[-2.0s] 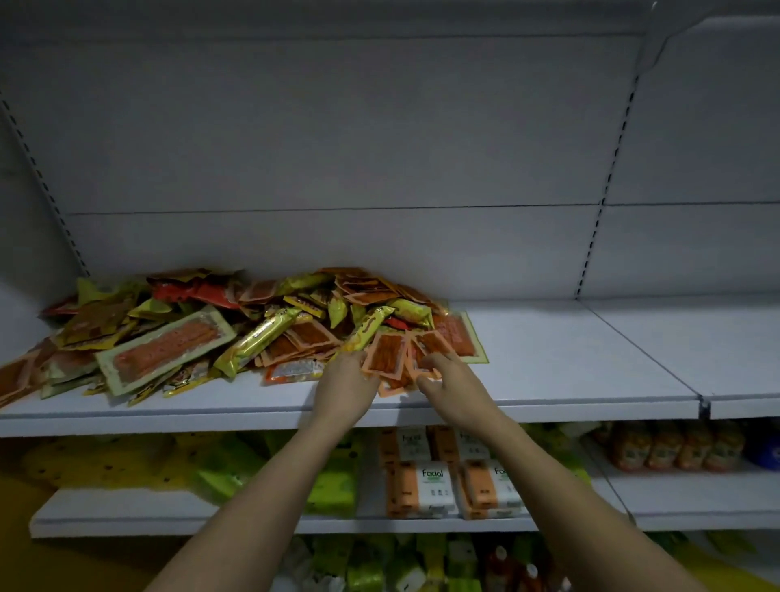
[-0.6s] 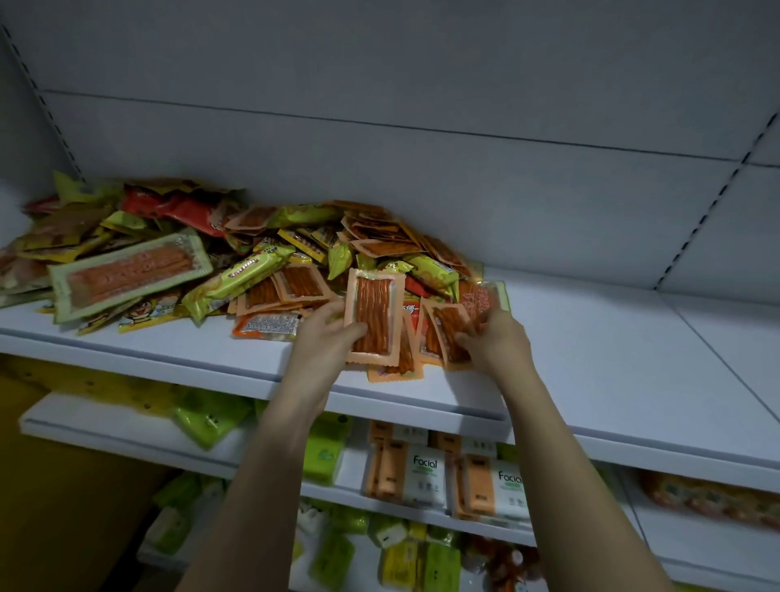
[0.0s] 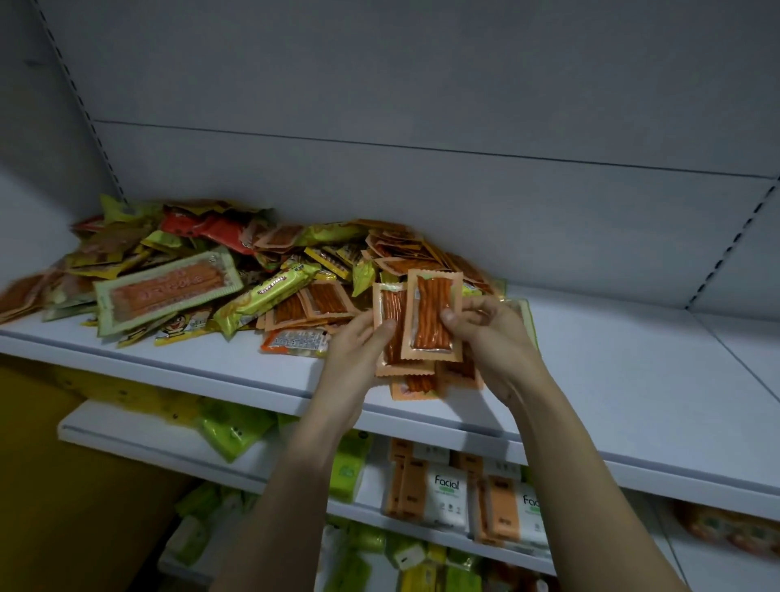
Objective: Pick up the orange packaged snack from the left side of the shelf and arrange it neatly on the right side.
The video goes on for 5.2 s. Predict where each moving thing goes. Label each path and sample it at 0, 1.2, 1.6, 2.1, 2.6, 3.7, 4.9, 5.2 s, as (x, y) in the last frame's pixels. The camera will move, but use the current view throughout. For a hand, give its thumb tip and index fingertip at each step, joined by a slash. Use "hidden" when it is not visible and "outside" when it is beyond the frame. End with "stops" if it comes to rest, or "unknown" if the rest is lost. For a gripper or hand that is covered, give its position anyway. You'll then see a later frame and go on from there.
orange snack packet: (392, 327) (315, 302) (348, 304) (340, 316) (358, 318) hidden hidden hidden
orange snack packet: (433, 315) (351, 305) (372, 305) (364, 317) (384, 321) hidden hidden hidden
orange snack packet: (458, 369) (408, 305) (388, 317) (385, 327) (391, 334) hidden hidden hidden
orange snack packet: hidden (445, 361) (452, 356) (458, 350) (447, 336) hidden hidden hidden
left hand: (394, 327)/(398, 313) (339, 322)/(331, 293) (380, 327)/(367, 300) (375, 340)/(359, 312) (393, 347)/(371, 307) unknown
right hand: (442, 314)/(448, 309) (431, 296)/(442, 287) (402, 308)/(417, 301) (450, 354)/(482, 346) (447, 343)/(453, 335) unknown

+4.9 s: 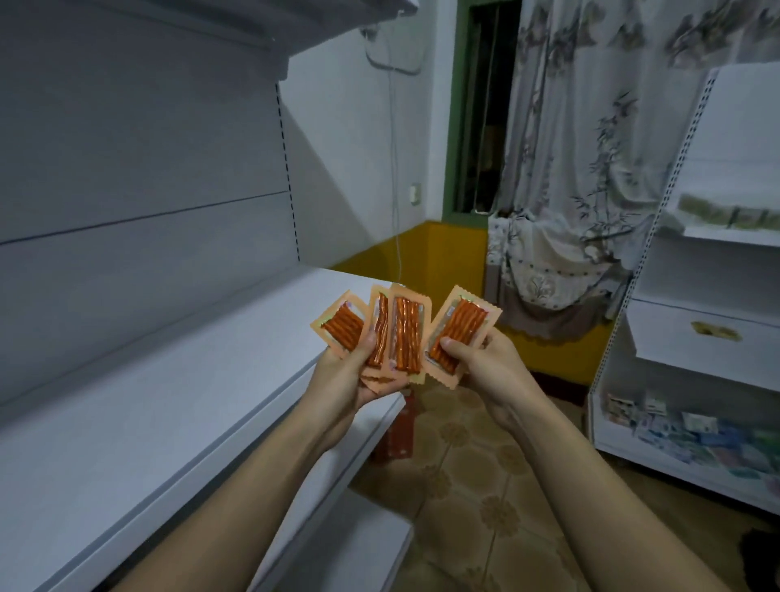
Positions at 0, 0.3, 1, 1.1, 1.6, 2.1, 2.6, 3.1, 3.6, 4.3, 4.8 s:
orange snack packet: (342, 326) (390, 285) (282, 263) (274, 260) (269, 261) (267, 263) (267, 263) (242, 267) (248, 263) (260, 261) (234, 272)
orange snack packet: (379, 327) (401, 286) (282, 272) (272, 269) (267, 274) (263, 274) (265, 274) (246, 280) (254, 276) (269, 272) (262, 291)
orange snack packet: (408, 334) (418, 297) (300, 272) (291, 270) (286, 277) (281, 274) (282, 273) (289, 283) stops
orange snack packet: (459, 334) (443, 294) (331, 268) (327, 272) (303, 271) (301, 268) (306, 263) stops
left hand: (374, 332)/(382, 323) (418, 290)/(419, 286) (311, 272)/(304, 265) (302, 269)/(293, 262) (295, 275)/(287, 270) (291, 273)/(285, 265) (293, 271)/(284, 265) (255, 274)/(257, 270) (259, 270)/(262, 269) (274, 267)/(275, 272) (232, 288)/(215, 286)
right hand: (440, 338)/(441, 323) (437, 290)/(433, 284) (338, 263)/(333, 251) (333, 265)/(329, 252) (307, 263)/(302, 266) (306, 273)/(297, 267) (307, 257)/(300, 255) (298, 262)/(295, 254) (297, 275)/(279, 272) (280, 265)/(279, 260) (276, 280)/(268, 276)

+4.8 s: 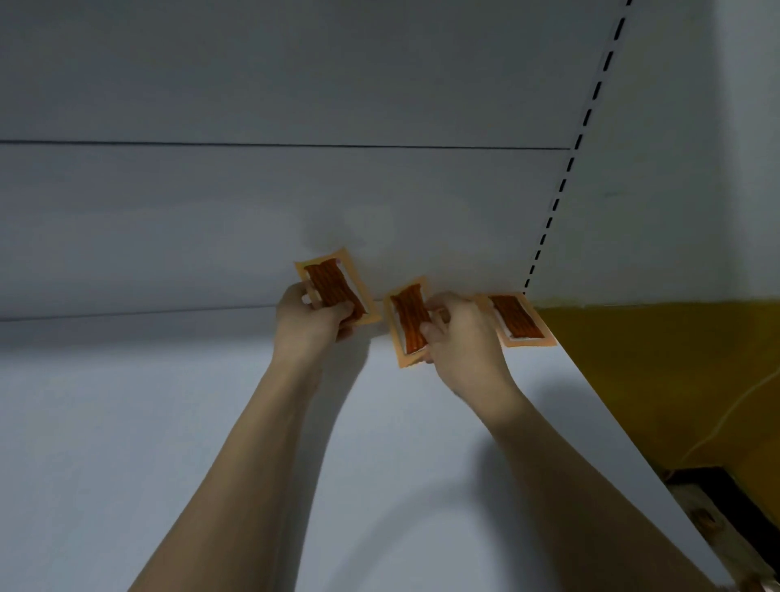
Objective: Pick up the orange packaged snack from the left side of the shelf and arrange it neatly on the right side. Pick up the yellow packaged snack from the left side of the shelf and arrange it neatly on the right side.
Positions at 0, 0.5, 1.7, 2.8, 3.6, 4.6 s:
orange snack packet: (336, 288) (346, 293) (364, 321) (377, 341) hidden hidden
left hand: (345, 304)/(331, 287) (356, 308)/(347, 290) (368, 330)/(385, 319) (19, 462)/(3, 446) unknown
right hand: (426, 324)/(423, 307) (383, 355)/(386, 334) (484, 328)/(481, 311) (117, 399)/(136, 373) unknown

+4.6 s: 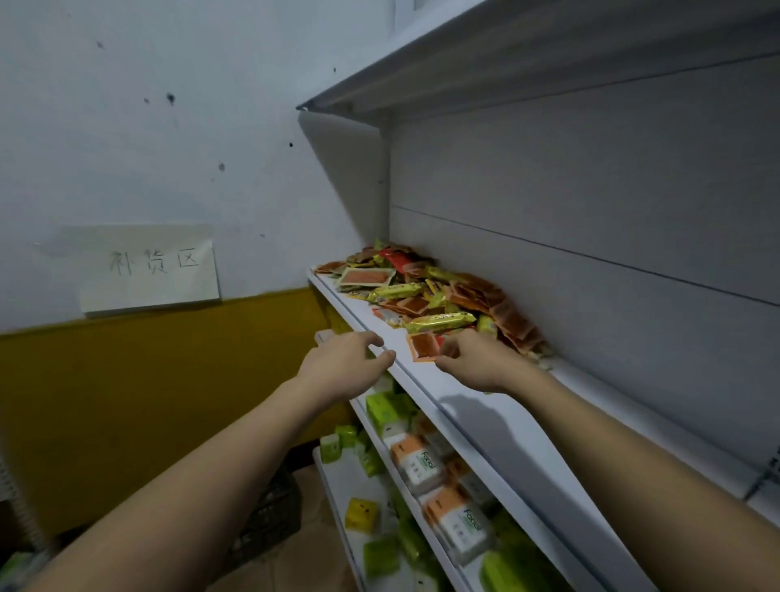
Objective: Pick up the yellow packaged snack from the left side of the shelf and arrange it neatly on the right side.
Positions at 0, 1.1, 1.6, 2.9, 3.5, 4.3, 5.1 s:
orange snack packet: (425, 345) (415, 343) (401, 313) (383, 276) (381, 269) (376, 273) (378, 262)
orange snack packet: hidden (406, 294) (406, 294) (406, 287) (391, 275) (386, 283) (389, 269)
orange snack packet: hidden hidden hidden (411, 306) (411, 306) (409, 309) (416, 282)
left hand: (398, 347)/(385, 340) (400, 343)/(403, 341) (397, 310)/(402, 307) (389, 276)/(390, 256) (386, 275)/(391, 259) (381, 282)/(387, 274) (385, 267)/(385, 254)
right hand: (438, 358)/(448, 369) (424, 351)/(430, 352) (406, 326)/(407, 327) (414, 287)/(419, 285) (412, 283)/(415, 284) (396, 306)/(423, 295) (410, 280)/(423, 269)

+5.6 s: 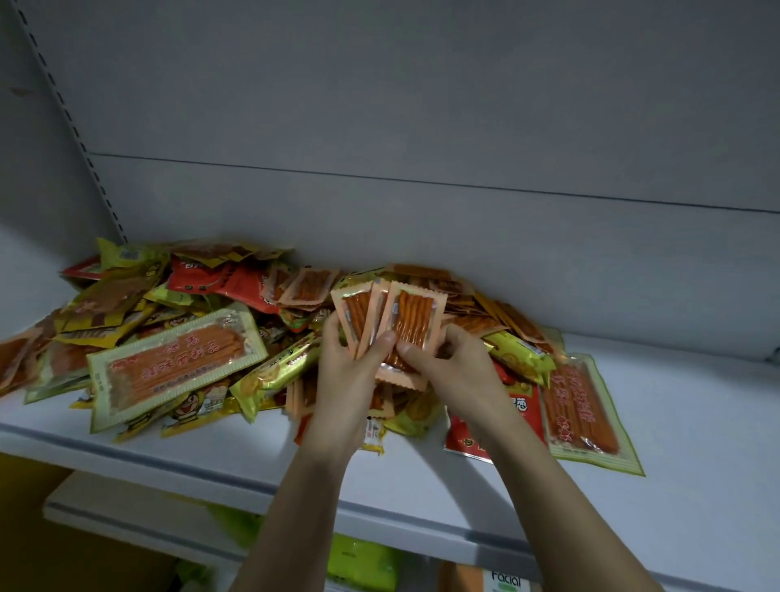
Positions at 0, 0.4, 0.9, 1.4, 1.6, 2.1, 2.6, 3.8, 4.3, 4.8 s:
orange snack packet: (355, 312) (341, 312) (362, 333) (392, 338) (371, 340) (412, 430) outside hidden hidden outside
orange snack packet: (378, 315) (367, 312) (389, 333) (424, 342) (404, 349) (443, 455) outside hidden hidden hidden
orange snack packet: (409, 331) (397, 328) (417, 347) (443, 352) (429, 353) (476, 474) outside hidden hidden hidden
orange snack packet: (475, 325) (475, 325) (486, 344) (490, 364) (467, 374) (523, 525) outside hidden hidden hidden
left hand: (391, 335)/(370, 303) (378, 328)/(354, 296) (402, 348)/(390, 319) (443, 357)/(416, 319) (440, 383)/(408, 328) (453, 473)/(458, 434) outside unknown
right hand: (400, 342)/(411, 344) (514, 304)/(516, 329) (492, 348)/(510, 337) (497, 374)/(505, 359) (469, 387)/(493, 366) (524, 502)/(522, 486) outside unknown

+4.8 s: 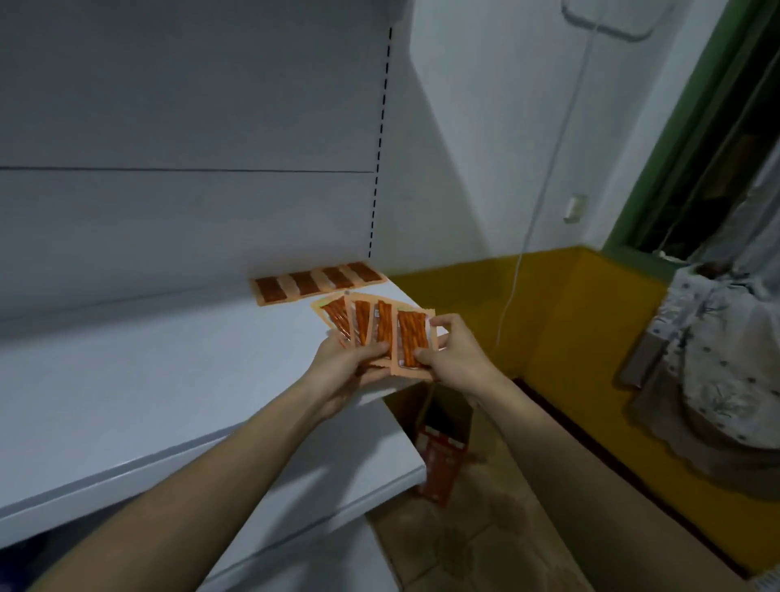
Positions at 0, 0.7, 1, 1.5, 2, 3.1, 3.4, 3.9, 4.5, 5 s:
orange snack packet: (335, 315) (298, 276) (296, 276) (296, 274) (270, 268) (286, 267) (297, 266) (261, 298) (271, 302) (272, 315)
orange snack packet: (361, 320) (320, 279) (318, 279) (319, 273) (301, 277) (317, 275) (329, 278) (322, 307) stops
orange snack packet: (384, 328) (357, 271) (357, 269) (358, 259) (372, 269) (358, 285) stops
orange snack packet: (413, 339) (391, 291) (388, 287) stops
left hand: (387, 349)/(385, 330) (344, 295)/(337, 281) (343, 294)/(336, 281) (345, 285)/(341, 273) (304, 281)/(309, 278) (320, 280)/(321, 280) (325, 275)/(333, 278) (267, 300)/(264, 299) (278, 297)/(266, 290) (280, 312)/(256, 297)
right hand: (415, 349)/(429, 320) (389, 299)/(382, 286) (380, 302)/(372, 291) (363, 267)/(368, 253) (372, 276)/(369, 262) (345, 280)/(341, 272) (333, 282)/(342, 268) (326, 298)/(316, 285) (313, 312)/(301, 315) (320, 302)/(306, 304)

